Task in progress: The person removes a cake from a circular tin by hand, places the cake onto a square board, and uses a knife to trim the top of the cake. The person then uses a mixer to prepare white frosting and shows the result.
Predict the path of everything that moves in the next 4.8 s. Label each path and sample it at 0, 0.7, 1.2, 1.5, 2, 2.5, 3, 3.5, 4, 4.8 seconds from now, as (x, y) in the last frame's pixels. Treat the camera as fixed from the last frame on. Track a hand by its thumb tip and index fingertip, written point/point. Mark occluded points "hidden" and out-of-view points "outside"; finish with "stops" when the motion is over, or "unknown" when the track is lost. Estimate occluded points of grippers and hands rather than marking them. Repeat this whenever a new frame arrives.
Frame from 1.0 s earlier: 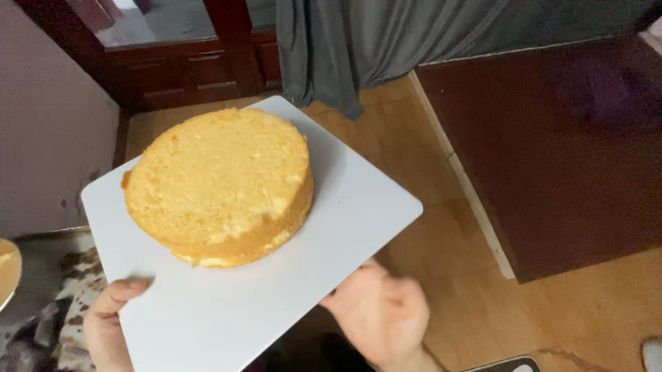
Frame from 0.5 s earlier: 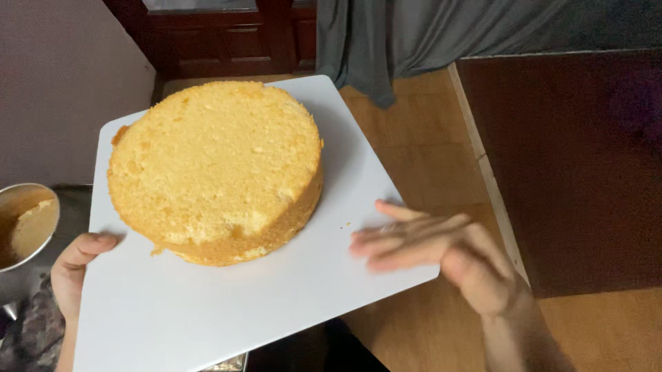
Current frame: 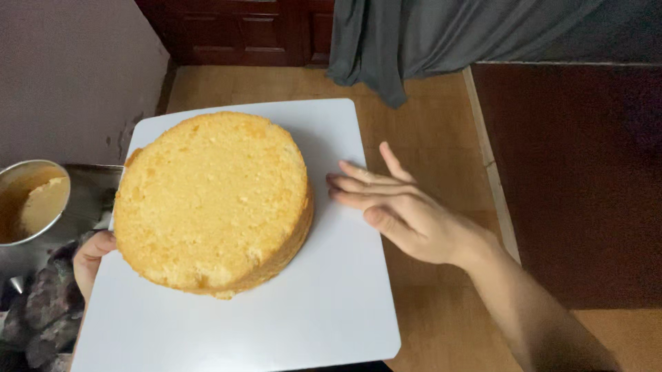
white square cake board: (240, 238) (245, 257) (174, 317) outside outside outside outside outside outside outside
round yellow sponge cake: (212, 203) (243, 240) (164, 286) outside outside outside outside outside outside outside
left hand: (115, 236)/(155, 214) (123, 269)/(158, 246) outside/(94, 365) outside outside outside outside outside (249, 328)/(238, 309) outside
right hand: (368, 201)/(339, 188) (358, 126)/(358, 115) (244, 210)/(237, 199) (97, 366)/(88, 339) outside outside outside (132, 323)/(124, 319) (192, 289)/(186, 289) outside

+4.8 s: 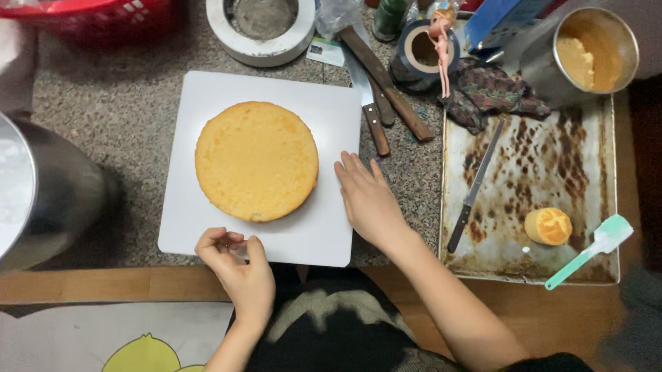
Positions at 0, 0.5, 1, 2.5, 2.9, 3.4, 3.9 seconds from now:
white square cake board: (263, 167) (261, 162) (265, 160) (276, 156) stops
round yellow sponge cake: (257, 161) (254, 155) (258, 150) (272, 143) (275, 141) stops
left hand: (254, 239)/(225, 227) (199, 204)/(181, 179) (182, 172)/(169, 142) (193, 177)/(200, 173) (194, 174)/(200, 168) (190, 167)/(198, 163) (187, 147)/(195, 151)
right hand: (346, 190)/(338, 163) (348, 181)/(344, 171) (345, 190)/(342, 165) (350, 174)/(345, 168) (352, 169)/(346, 163) (355, 170)/(372, 152) (364, 160)/(363, 160)

